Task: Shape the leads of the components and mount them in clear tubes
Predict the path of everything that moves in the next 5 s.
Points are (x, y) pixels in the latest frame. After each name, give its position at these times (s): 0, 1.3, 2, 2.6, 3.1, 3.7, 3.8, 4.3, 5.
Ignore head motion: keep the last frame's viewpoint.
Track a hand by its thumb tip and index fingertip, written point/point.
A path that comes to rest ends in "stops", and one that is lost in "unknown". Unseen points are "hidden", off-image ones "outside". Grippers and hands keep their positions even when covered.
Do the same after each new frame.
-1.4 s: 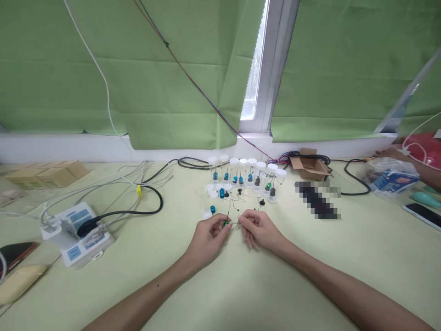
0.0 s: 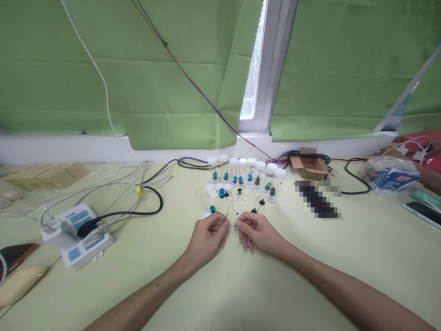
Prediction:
left hand: (229, 222)/(227, 228) (231, 222)/(227, 234) (230, 219)/(226, 231) (230, 219)/(225, 217) (232, 224)/(226, 222) (230, 221)/(222, 221) (229, 220)/(221, 221) (231, 222)/(225, 223) (232, 225)/(230, 229)
right hand: (236, 222)/(238, 232) (235, 223)/(239, 234) (235, 225)/(236, 231) (237, 224)/(240, 234) (237, 222)/(242, 233) (239, 221)/(240, 231) (240, 221)/(241, 231) (242, 220)/(242, 226) (247, 215)/(246, 221)

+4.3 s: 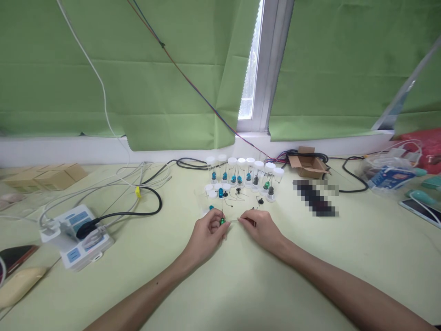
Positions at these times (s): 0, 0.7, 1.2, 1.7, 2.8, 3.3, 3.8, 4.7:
left hand: (230, 221)/(224, 223) (230, 224)/(229, 229) stops
right hand: (241, 219)/(241, 225) (246, 215)/(245, 220) (254, 206)/(251, 202) (253, 209)/(250, 206) (252, 209)/(250, 210) (251, 209)/(249, 211) (247, 211)/(245, 213) (245, 216)/(242, 218)

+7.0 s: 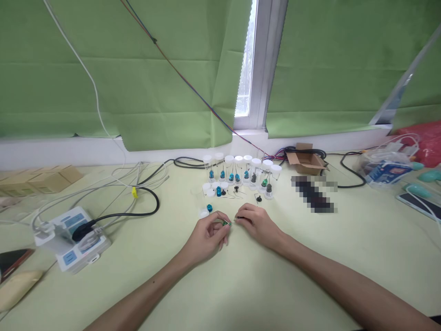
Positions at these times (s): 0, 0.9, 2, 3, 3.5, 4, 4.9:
right hand: (237, 219)/(234, 222) (234, 225)/(232, 227) (230, 232)/(231, 235) stops

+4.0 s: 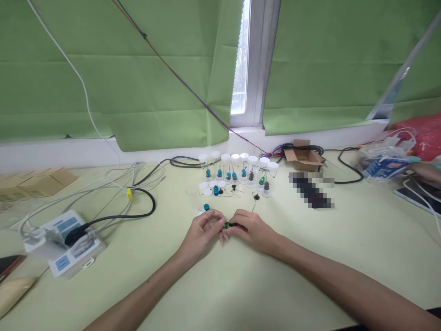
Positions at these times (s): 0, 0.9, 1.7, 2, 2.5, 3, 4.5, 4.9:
right hand: (228, 229)/(229, 234) (227, 232)/(230, 234) (227, 230)/(229, 234) (228, 228)/(229, 231) (228, 229)/(228, 232) (226, 232)/(227, 234) (228, 222)/(232, 223) (229, 219)/(234, 222)

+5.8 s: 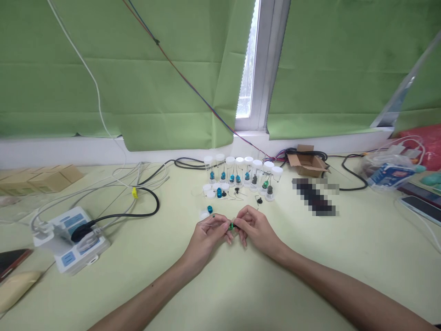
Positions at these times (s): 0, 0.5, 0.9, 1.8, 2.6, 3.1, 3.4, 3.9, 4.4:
right hand: (234, 219)/(239, 222) (234, 220)/(238, 226) (233, 222)/(237, 227) (231, 228)/(236, 226) (230, 231)/(236, 231) stops

